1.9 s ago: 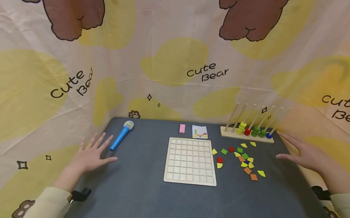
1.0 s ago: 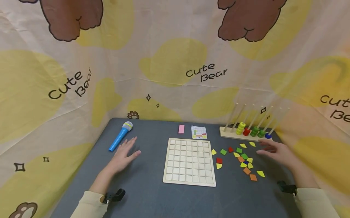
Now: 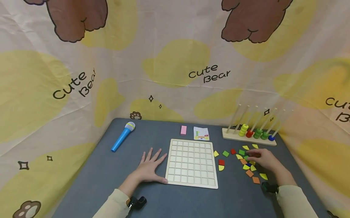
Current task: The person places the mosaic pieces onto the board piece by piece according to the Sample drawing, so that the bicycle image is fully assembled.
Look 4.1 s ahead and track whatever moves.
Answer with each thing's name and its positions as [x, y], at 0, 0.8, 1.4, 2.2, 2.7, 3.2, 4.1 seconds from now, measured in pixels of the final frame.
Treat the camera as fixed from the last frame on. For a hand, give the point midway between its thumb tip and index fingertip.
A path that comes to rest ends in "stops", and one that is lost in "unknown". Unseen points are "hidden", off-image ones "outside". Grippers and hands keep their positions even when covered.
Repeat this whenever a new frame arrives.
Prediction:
green square mosaic tile: [247, 158] [247, 158] [247, 150] [221, 142] [204, 143] [191, 147] [180, 152]
right hand: [245, 157] [245, 159] [244, 151] [221, 143] [203, 144] [190, 147] [178, 151]

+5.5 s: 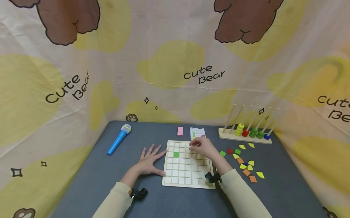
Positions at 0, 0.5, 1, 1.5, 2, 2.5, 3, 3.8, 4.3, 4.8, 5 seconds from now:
green square mosaic tile: [223, 154] [223, 154] [223, 154] [223, 154] [223, 153] [222, 152] [212, 148] [194, 149] [186, 151] [179, 154] [177, 157]
right hand: [187, 148] [199, 146] [210, 146] [219, 150] [222, 153] [220, 154] [211, 148] [192, 150] [184, 152] [177, 154] [175, 156]

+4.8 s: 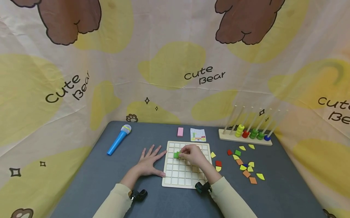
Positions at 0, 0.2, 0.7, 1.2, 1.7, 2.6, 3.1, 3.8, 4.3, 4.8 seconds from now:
green square mosaic tile: [179, 154] [177, 158] [176, 161] stops
yellow quarter-circle mosaic tile: [213, 155] [213, 155] [213, 155] [213, 155] [213, 155] [213, 155] [213, 155] [214, 155] [215, 147] [207, 147]
right hand: [177, 155] [175, 157] [175, 160] [174, 160] [178, 156] [204, 151] [211, 152] [212, 156] [212, 148] [204, 147]

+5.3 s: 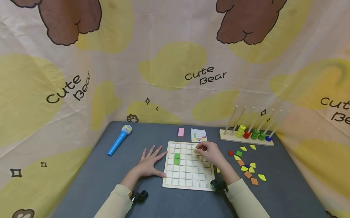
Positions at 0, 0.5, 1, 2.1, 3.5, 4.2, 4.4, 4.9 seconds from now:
yellow quarter-circle mosaic tile: [196, 150] [186, 152] [183, 155] stops
green square mosaic tile: [239, 154] [239, 154] [239, 154] [239, 154] [239, 154] [239, 153] [240, 153] [232, 148]
right hand: [193, 151] [183, 152] [180, 154] [190, 151] [239, 153] [238, 154] [239, 155] [232, 149]

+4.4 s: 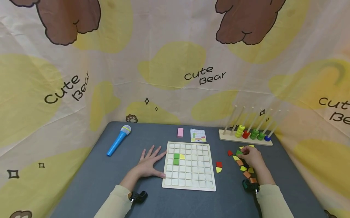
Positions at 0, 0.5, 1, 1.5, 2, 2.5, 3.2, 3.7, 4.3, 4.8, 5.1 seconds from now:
green square mosaic tile: [239, 153] [231, 148] [221, 146] [210, 149] [200, 152] [189, 157] [178, 164] [176, 167] stops
right hand: [239, 155] [231, 149] [221, 147] [209, 149] [198, 153] [188, 158] [175, 164] [174, 167] [173, 167] [185, 153] [197, 147]

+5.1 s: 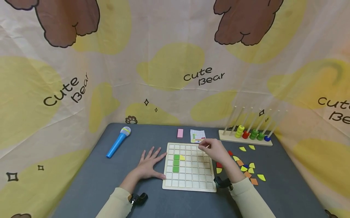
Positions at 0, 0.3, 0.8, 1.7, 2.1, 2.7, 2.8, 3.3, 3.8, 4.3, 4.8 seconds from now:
yellow quarter-circle mosaic tile: [252, 147] [252, 147] [252, 147] [252, 147] [251, 146] [251, 148] [251, 148] [248, 146] [238, 146] [225, 144] [209, 147]
right hand: [197, 148] [213, 144] [232, 143] [252, 149] [252, 147] [251, 150] [251, 150] [245, 145] [236, 145] [224, 144] [207, 147]

